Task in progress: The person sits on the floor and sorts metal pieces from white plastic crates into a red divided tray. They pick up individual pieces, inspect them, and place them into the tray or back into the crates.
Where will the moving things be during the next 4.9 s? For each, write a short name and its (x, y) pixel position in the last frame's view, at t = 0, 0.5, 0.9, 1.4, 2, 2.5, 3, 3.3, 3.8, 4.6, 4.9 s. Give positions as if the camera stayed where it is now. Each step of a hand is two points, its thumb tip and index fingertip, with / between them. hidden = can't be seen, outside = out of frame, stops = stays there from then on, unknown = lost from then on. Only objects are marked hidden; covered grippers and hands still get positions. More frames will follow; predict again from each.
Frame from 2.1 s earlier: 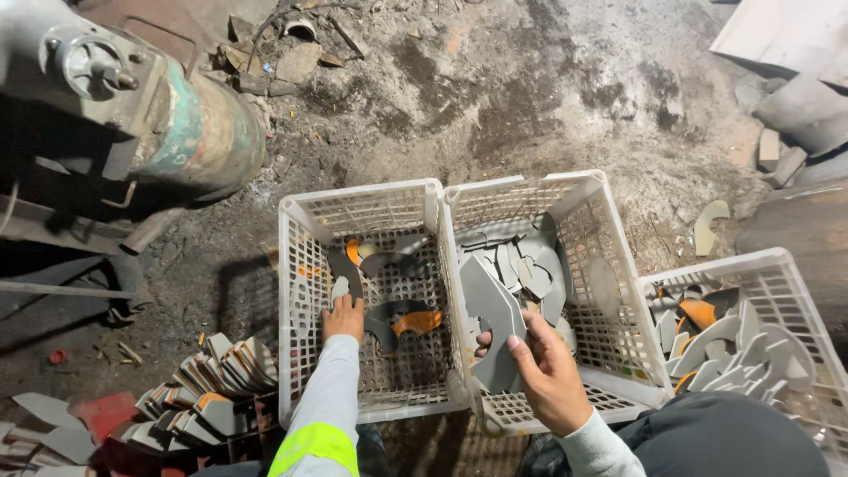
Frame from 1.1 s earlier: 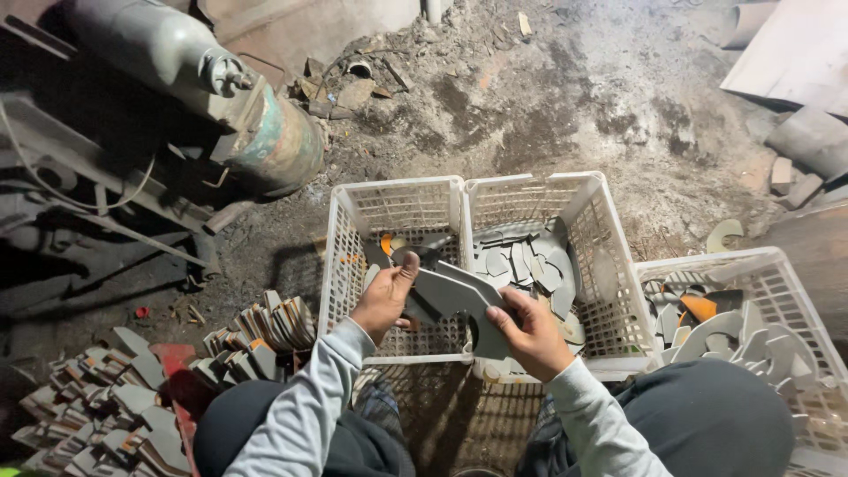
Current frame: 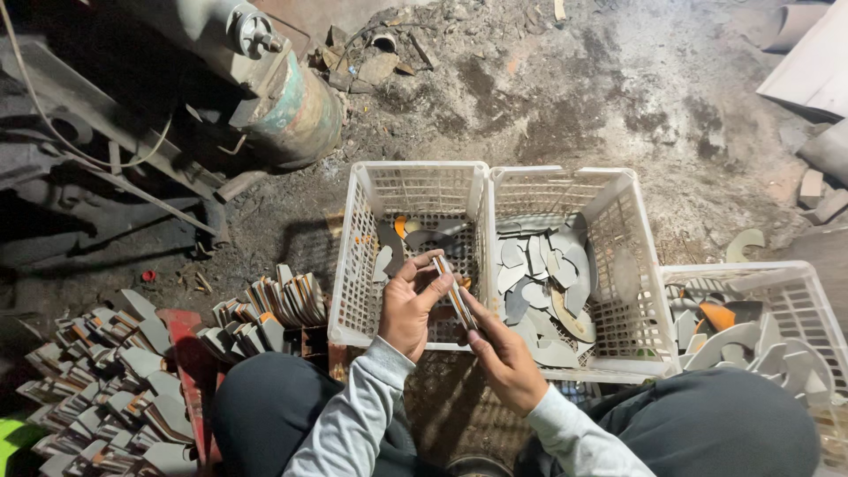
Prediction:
stack of grey hook-shaped metal plates: (454, 294) (436, 314) (422, 311) (274, 323) (255, 332) (273, 326) hidden hidden hidden hidden hidden
stack of grey curved metal plates: hidden hidden hidden hidden hidden hidden hidden hidden hidden (567, 234) (540, 237)
left hand: (447, 276)/(442, 253) (422, 287)/(427, 263) (419, 308)/(400, 283) (262, 320)/(259, 318) (267, 334)/(255, 325) (286, 338)/(259, 310) (378, 277)/(359, 258) (456, 311)/(443, 277) (460, 325)/(446, 294) (455, 322)/(438, 291) (462, 316)/(448, 282)
right hand: (471, 335)/(464, 291) (453, 372)/(443, 307) (447, 373)/(430, 319) (452, 354)/(456, 294) (452, 350)/(441, 311) (463, 362)/(450, 324) (572, 251)/(569, 249) (518, 240)/(518, 242) (541, 210)/(540, 231) (529, 223)/(554, 230) (520, 257)/(523, 252)

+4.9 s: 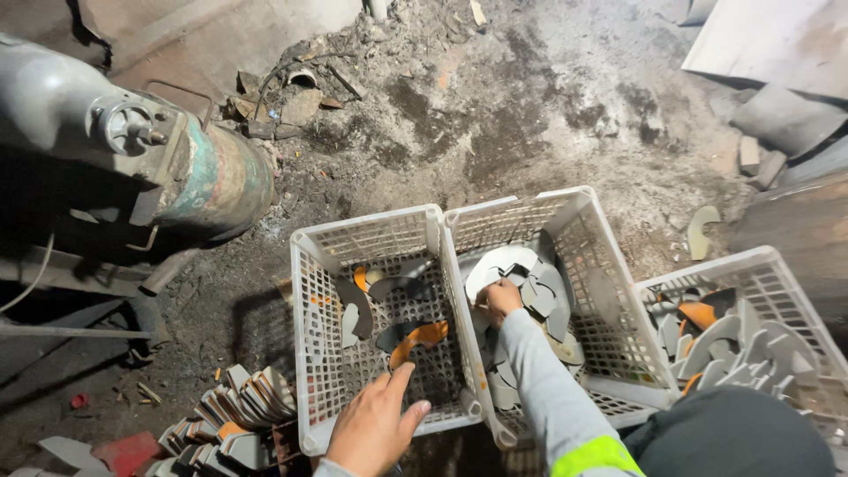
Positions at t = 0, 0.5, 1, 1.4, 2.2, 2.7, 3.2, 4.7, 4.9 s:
orange curved metal plate: (417, 338) (417, 338) (417, 338) (417, 338) (417, 338) (417, 338) (421, 331) (449, 379) hidden
stack of grey curved metal plates: (498, 266) (508, 322) (526, 356) (563, 296) (520, 397) (567, 320) (526, 325) (467, 365) (451, 381)
left hand: (425, 406)/(405, 363) (496, 351)/(493, 349) (489, 351)/(500, 346) (476, 327)/(502, 340) (454, 371)/(518, 406) (469, 382)/(476, 367) (401, 327)/(399, 313) (416, 357)/(430, 355) (421, 372)/(429, 356)
right hand: (482, 292)/(484, 285) (513, 376)/(516, 360) (572, 352)/(573, 335) (601, 319)/(614, 316) (573, 397)/(570, 378) (562, 330)/(594, 306) (534, 351)/(531, 342) (475, 381)/(471, 357) (457, 413)/(454, 371)

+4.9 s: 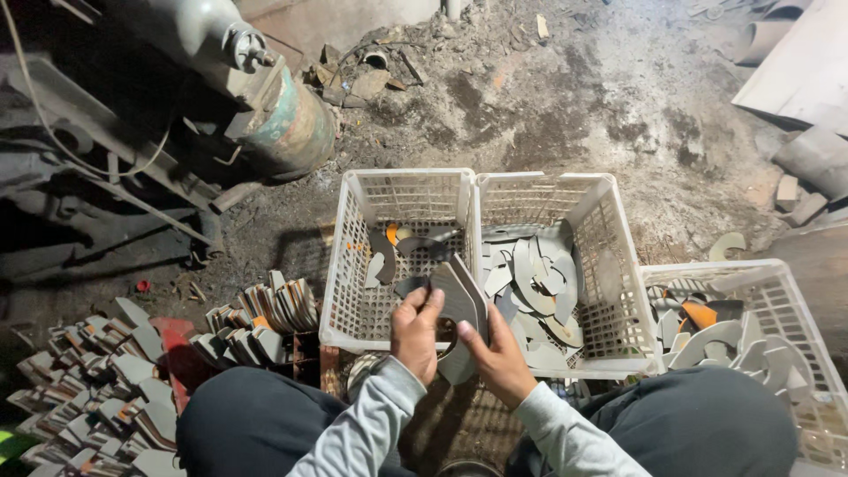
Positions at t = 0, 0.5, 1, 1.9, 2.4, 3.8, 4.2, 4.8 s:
stack of grey curved metal plates: (461, 305) (431, 316) (416, 322) (402, 335) (313, 321) (244, 343) hidden hidden
left hand: (437, 291)/(446, 283) (418, 295)/(422, 283) (406, 303)/(399, 271) (384, 314)/(392, 283) (306, 309)/(287, 284) (272, 345)/(255, 324) (296, 248)/(282, 242) (421, 290)/(414, 266)
right hand: (462, 329)/(465, 301) (435, 347)/(435, 308) (425, 365)/(417, 311) (430, 394)/(406, 331) (423, 375)/(408, 320) (452, 359)/(437, 338) (557, 245)/(551, 237) (536, 293)/(542, 285)

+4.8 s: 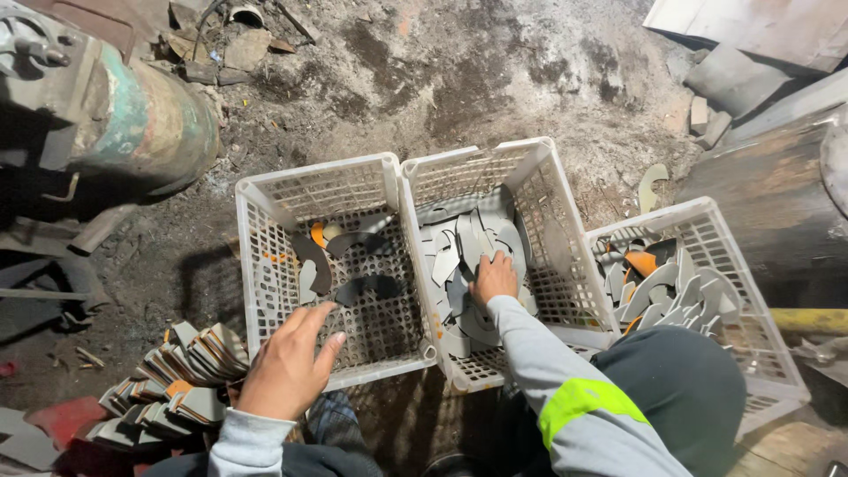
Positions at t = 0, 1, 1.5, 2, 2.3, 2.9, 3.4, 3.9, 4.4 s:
black and orange curved metal plate: (367, 285) (367, 285) (367, 285) (367, 285) (377, 296) (369, 289) (371, 250) (370, 339) (368, 347)
stack of grey and beige metal plates: hidden hidden (471, 257) (472, 244) (484, 210) (482, 217) (461, 226) (388, 303) (381, 316)
left hand: (341, 332)/(329, 302) (361, 326)/(351, 298) (332, 298)/(320, 280) (364, 293)/(363, 278) (374, 307)/(368, 286) (376, 301)/(373, 299) (370, 263)/(364, 292) (348, 297)/(360, 291) (340, 307)/(345, 298)
right hand: (480, 272)/(485, 263) (454, 269)/(443, 249) (452, 286)/(456, 263) (474, 255)/(478, 247) (484, 219)/(486, 212) (483, 234)/(482, 229) (463, 242)/(460, 236) (389, 320)/(391, 310) (394, 327)/(396, 319)

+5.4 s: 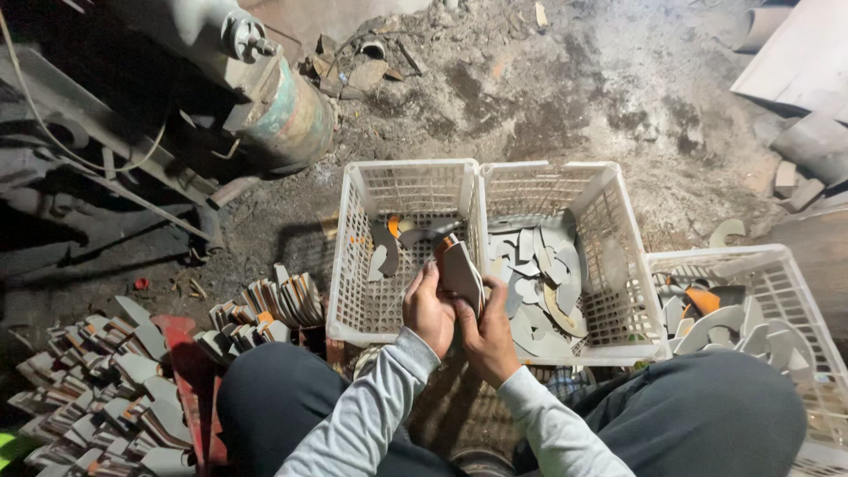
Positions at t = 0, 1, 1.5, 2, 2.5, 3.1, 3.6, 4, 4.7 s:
black and orange curved metal plate: (448, 258) (448, 289) (417, 305) (391, 316) hidden hidden hidden hidden hidden
stack of grey and beige metal plates: (460, 274) (451, 291) (422, 303) (403, 310) (331, 318) (264, 342) (271, 339) (282, 336) (282, 336)
left hand: (430, 268)/(444, 267) (449, 272)/(447, 243) (414, 276)/(419, 256) (382, 302)/(387, 315) (331, 313)/(322, 314) (274, 349)/(256, 329) (290, 335)/(225, 341) (407, 303)/(393, 295) (476, 311)/(467, 289)
right hand: (461, 304)/(479, 281) (455, 339)/(455, 284) (436, 361)/(428, 295) (412, 369)/(408, 303) (404, 376)/(392, 310) (426, 348)/(412, 318) (457, 333)/(444, 310) (540, 269)/(545, 267) (556, 326)/(552, 318)

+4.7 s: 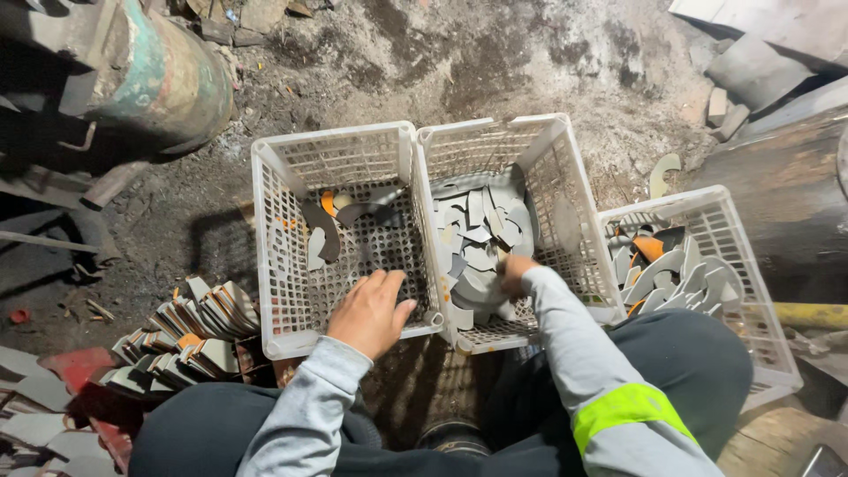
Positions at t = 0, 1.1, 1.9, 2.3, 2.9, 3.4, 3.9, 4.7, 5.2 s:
stack of pointed grey metal plates: (501, 291) (426, 273) (423, 271) (427, 259) (476, 229) (464, 221) (443, 255) (350, 318) (346, 330)
dark brown curved metal plate: (325, 231) (325, 231) (325, 231) (325, 231) (315, 230) (354, 203) (431, 234) (351, 314) (348, 325)
left hand: (412, 304)/(399, 280) (390, 250)/(407, 235) (422, 265)/(405, 220) (395, 232)/(397, 206) (344, 256)/(318, 246) (373, 228)/(374, 226) (444, 295)/(441, 282) (328, 307)/(323, 279) (330, 312)/(324, 282)
right hand: (502, 289)/(498, 280) (447, 317)/(441, 278) (435, 307)/(433, 272) (452, 294)/(444, 269) (491, 246)/(496, 253) (475, 231)/(467, 235) (447, 269)/(438, 263) (381, 345)/(360, 311) (371, 372)/(349, 321)

